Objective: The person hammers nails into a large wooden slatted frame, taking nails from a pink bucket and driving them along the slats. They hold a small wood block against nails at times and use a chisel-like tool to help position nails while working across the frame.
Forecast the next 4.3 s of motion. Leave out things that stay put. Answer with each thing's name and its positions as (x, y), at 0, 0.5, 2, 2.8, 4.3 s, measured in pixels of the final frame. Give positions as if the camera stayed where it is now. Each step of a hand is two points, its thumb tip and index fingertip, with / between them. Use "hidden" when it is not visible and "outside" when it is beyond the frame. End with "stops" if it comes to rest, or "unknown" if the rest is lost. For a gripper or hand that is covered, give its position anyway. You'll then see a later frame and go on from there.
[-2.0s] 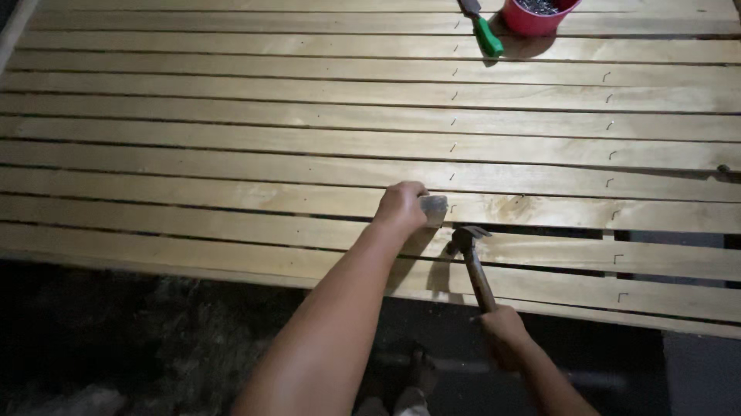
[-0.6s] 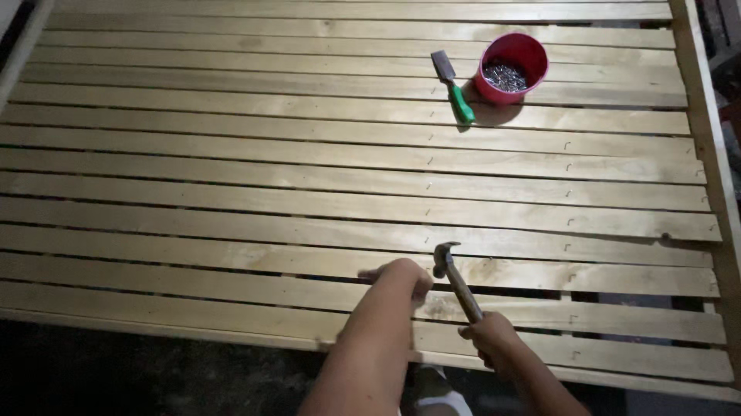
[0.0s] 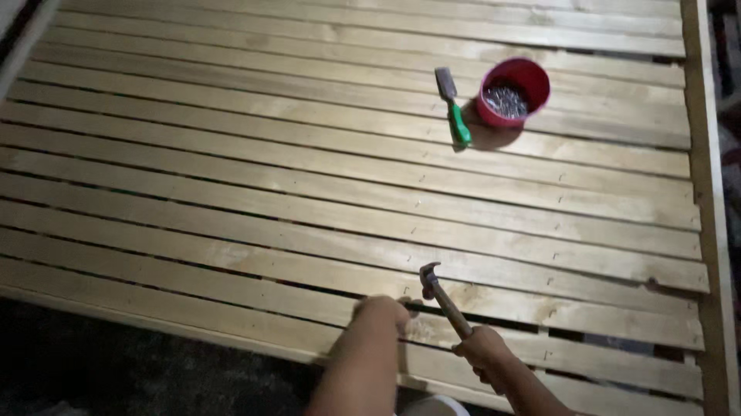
claw hammer with wooden handle: (453, 313) (446, 293) (438, 323) (456, 272) (448, 259)
wedge-shaped wood block: (408, 307) (397, 300) (382, 280) (399, 253) (407, 252)
left hand: (402, 326)/(394, 323) (386, 293)/(376, 293) (404, 312)/(392, 309) (401, 260)/(392, 244) (407, 253)/(405, 246)
right hand: (454, 346)/(466, 346) (452, 328)/(462, 329) (434, 357)/(448, 364) (432, 321)/(441, 321) (424, 307)/(436, 314)

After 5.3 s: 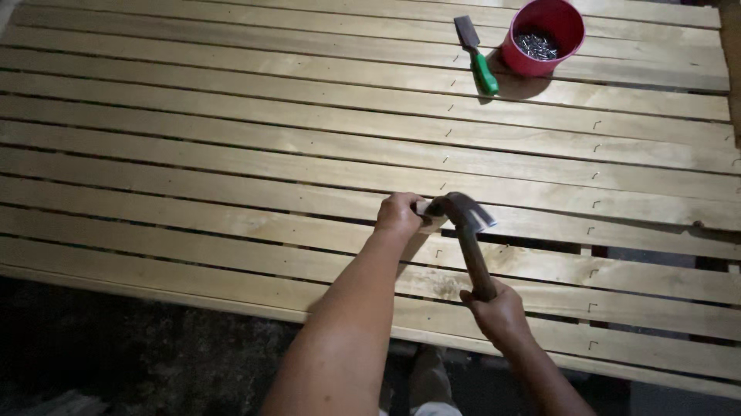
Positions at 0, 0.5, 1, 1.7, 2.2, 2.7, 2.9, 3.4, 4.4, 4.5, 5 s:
claw hammer with wooden handle: (474, 254) (513, 254) (457, 292) (498, 284) (484, 290) (471, 282) (457, 282) (458, 285) (459, 295) stops
wedge-shaped wood block: (428, 215) (432, 215) (431, 213) (434, 212) (434, 212) (433, 213) (433, 212) (436, 214) (461, 235) (457, 230) (416, 238)
left hand: (425, 219)/(424, 201) (429, 220)/(424, 202) (424, 217)/(423, 202) (429, 218)/(424, 202) (428, 215)/(425, 203) (428, 214)/(423, 202) (427, 216)/(424, 202) (427, 214)/(424, 201) (461, 241)/(459, 230) (461, 235)/(459, 223) (462, 239)/(452, 240)
right hand: (461, 294)/(470, 295) (479, 293)/(489, 304) (438, 325)/(444, 333) (443, 307)/(446, 318) (446, 303)/(453, 314) (451, 305)/(461, 309) (445, 316)/(459, 320) (449, 323)/(458, 323) (444, 328)/(453, 336) (446, 328)/(456, 337) (451, 319)/(465, 326)

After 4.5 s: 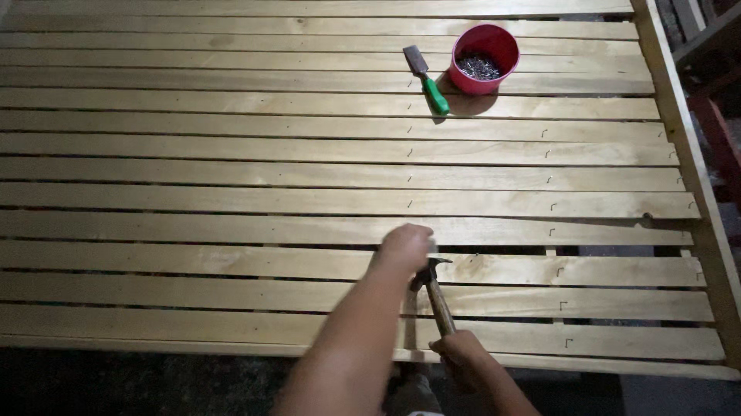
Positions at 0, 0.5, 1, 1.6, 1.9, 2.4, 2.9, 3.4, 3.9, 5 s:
claw hammer with wooden handle: (441, 310) (441, 306) (447, 282) (451, 277) (450, 265) (452, 214) (464, 187) (461, 199) (455, 212) (451, 214)
wedge-shaped wood block: (426, 246) (390, 258) (371, 233) (388, 227) (390, 231) (384, 198) (393, 197) (401, 198) stops
left hand: (430, 250)/(428, 239) (434, 254)/(425, 256) (369, 243)/(378, 232) (380, 232)/(394, 221) (376, 233)/(385, 216) (386, 199)/(379, 187) (405, 198)/(387, 189) (403, 202)/(394, 190) stops
right hand: (430, 345)/(441, 353) (434, 335)/(448, 341) (442, 315)/(455, 319) (448, 307)/(463, 314) (448, 297)/(461, 302) (436, 255)/(447, 262) (437, 236)/(451, 248) (439, 248)/(450, 257) (438, 255)/(449, 263) (436, 254)/(446, 261)

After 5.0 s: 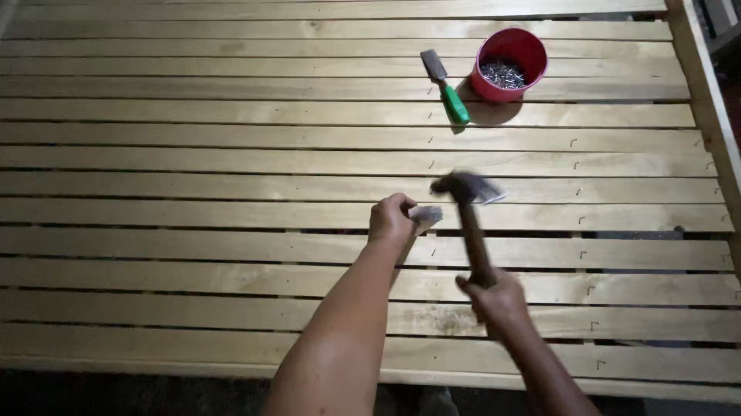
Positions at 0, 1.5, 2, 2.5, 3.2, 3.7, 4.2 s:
claw hammer with wooden handle: (474, 237) (489, 229) (467, 260) (563, 219) (518, 232) (480, 247) (460, 268)
left hand: (422, 220)/(413, 208) (417, 226)/(421, 204) (413, 225)/(418, 203) (407, 223)/(417, 199) (417, 212)/(423, 209) (425, 224)/(415, 218) (414, 219)/(415, 220)
right hand: (457, 279)/(468, 286) (464, 279)/(477, 286) (449, 302)/(462, 310) (484, 258)/(498, 267) (473, 277)/(484, 287) (455, 287)/(466, 296) (442, 307)/(455, 314)

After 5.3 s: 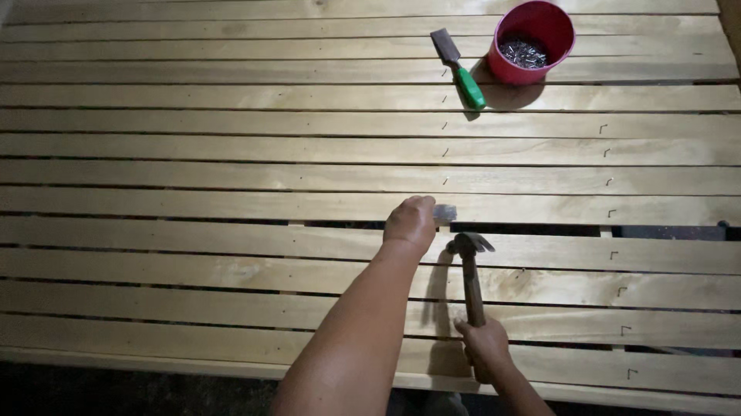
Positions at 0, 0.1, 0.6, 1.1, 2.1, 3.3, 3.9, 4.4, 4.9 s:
claw hammer with wooden handle: (472, 291) (480, 284) (487, 272) (481, 271) (516, 263) (521, 255) (520, 253) (518, 248) (513, 249)
wedge-shaped wood block: (442, 215) (444, 213) (450, 203) (452, 194) (469, 197) hidden (464, 208) (444, 202) hidden
left hand: (426, 213)/(429, 212) (428, 208)/(432, 208) (433, 201)/(435, 199) (434, 192)/(438, 190) (459, 194)/(458, 194) (475, 205)/(465, 206) (465, 209)/(455, 212) (443, 207)/(446, 200) (466, 204)/(439, 200)
right hand: (456, 318)/(464, 327) (462, 316)/(471, 325) (470, 304)/(479, 316) (478, 307)/(485, 309) (509, 301)/(525, 303) (526, 292)/(545, 291) (526, 292)/(545, 290) stops

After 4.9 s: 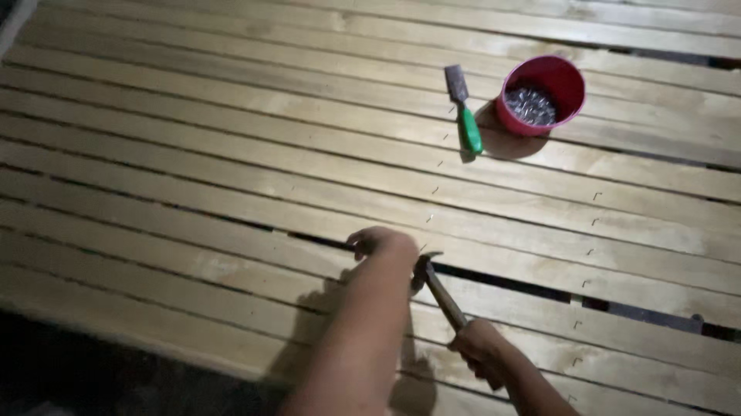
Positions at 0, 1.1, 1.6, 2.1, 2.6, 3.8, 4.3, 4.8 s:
claw hammer with wooden handle: (449, 309) (452, 291) (450, 291) (443, 282) (449, 279) (450, 280) (457, 303) (489, 211)
wedge-shaped wood block: hidden (412, 285) (410, 287) (381, 203) (389, 256) (416, 222) (416, 216) (414, 213)
left hand: (408, 262)/(389, 251) (405, 272)/(397, 257) (405, 268)/(400, 252) (393, 213)/(388, 210) (393, 290)/(365, 241) (434, 202)/(422, 216) (409, 223)/(411, 207) (410, 222)/(409, 206)
right hand: (449, 345)/(464, 349) (444, 304)/(452, 316) (446, 305)/(454, 318) (434, 294)/(438, 304) (445, 295)/(451, 301) (447, 298)/(456, 306) (446, 323)/(455, 327) (460, 268)/(476, 262)

